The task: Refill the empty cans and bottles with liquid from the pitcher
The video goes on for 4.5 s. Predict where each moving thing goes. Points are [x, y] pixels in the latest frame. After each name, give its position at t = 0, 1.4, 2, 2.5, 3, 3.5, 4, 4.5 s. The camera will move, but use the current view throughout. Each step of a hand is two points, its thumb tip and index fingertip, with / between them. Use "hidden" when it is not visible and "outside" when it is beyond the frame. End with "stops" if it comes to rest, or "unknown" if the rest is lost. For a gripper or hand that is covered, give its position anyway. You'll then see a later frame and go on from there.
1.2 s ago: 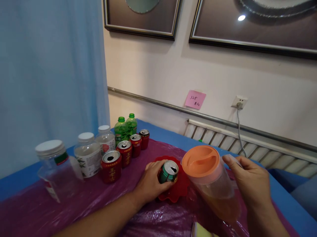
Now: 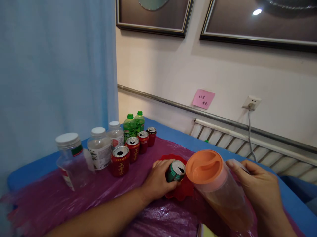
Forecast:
left hand: [177, 185]/[177, 162] [179, 189]/[179, 167] [179, 190]/[179, 167] [180, 191]/[180, 168] [180, 191]/[180, 168] stops

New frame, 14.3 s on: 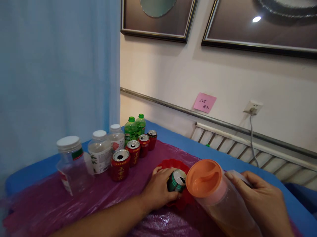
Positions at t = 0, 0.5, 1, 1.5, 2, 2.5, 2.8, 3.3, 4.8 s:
clear pitcher with orange lid: [221, 200] [221, 201] [221, 201] [221, 201] [221, 201] [221, 201] [222, 201] [222, 201] [227, 182]
green soda can: [176, 182] [177, 182] [177, 182] [177, 183] [177, 182] [177, 182] [177, 183] [178, 183] [174, 169]
left hand: [180, 200]/[180, 173] [181, 200]/[181, 174] [181, 201]/[181, 173] [181, 202]/[181, 174] [182, 202]/[181, 174] [182, 202]/[181, 174] [182, 202]/[181, 174] [182, 201]/[181, 174] [176, 174]/[173, 157]
right hand: [227, 173]/[236, 189] [227, 174]/[236, 190] [227, 174]/[236, 190] [228, 173]/[238, 189] [228, 173]/[236, 188] [228, 174]/[237, 188] [228, 174]/[238, 190] [228, 175]/[238, 189] [259, 167]/[256, 168]

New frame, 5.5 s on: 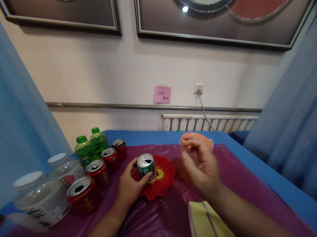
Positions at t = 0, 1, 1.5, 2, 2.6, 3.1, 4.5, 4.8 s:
green soda can: [146, 168] [230, 164] [220, 144] [220, 148] stops
red drink can: [85, 196] [85, 196] [85, 196] [85, 196] [85, 196] hidden [160, 162] [159, 165]
right hand: [184, 155]/[183, 147] [227, 163]/[231, 156] [216, 143]/[220, 140] [220, 156]/[218, 154] outside outside [158, 173]/[165, 151] [158, 177]/[163, 155]

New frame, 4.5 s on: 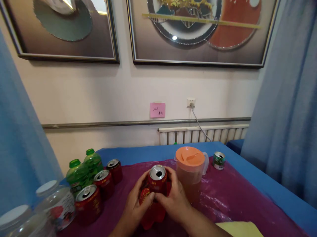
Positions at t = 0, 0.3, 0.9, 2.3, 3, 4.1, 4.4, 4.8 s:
clear pitcher with orange lid: [190, 173] [190, 173] [190, 173] [191, 173] [183, 158] [190, 182] [191, 184] [191, 185]
red drink can: [158, 182] [157, 185] [154, 186] [148, 185] [148, 187] [153, 195] [153, 198] [153, 199]
left hand: [152, 191]/[150, 172] [150, 197]/[149, 180] [152, 196]/[150, 178] [151, 190]/[144, 177] [153, 193]/[146, 177] [159, 208]/[154, 188] [160, 210]/[155, 190] [161, 212]/[155, 191]
right hand: [155, 195]/[162, 169] [156, 199]/[160, 173] [157, 200]/[159, 175] [205, 156]/[200, 158] [198, 140]/[204, 151] [192, 154]/[200, 164] [190, 156]/[200, 165] [189, 158]/[200, 166]

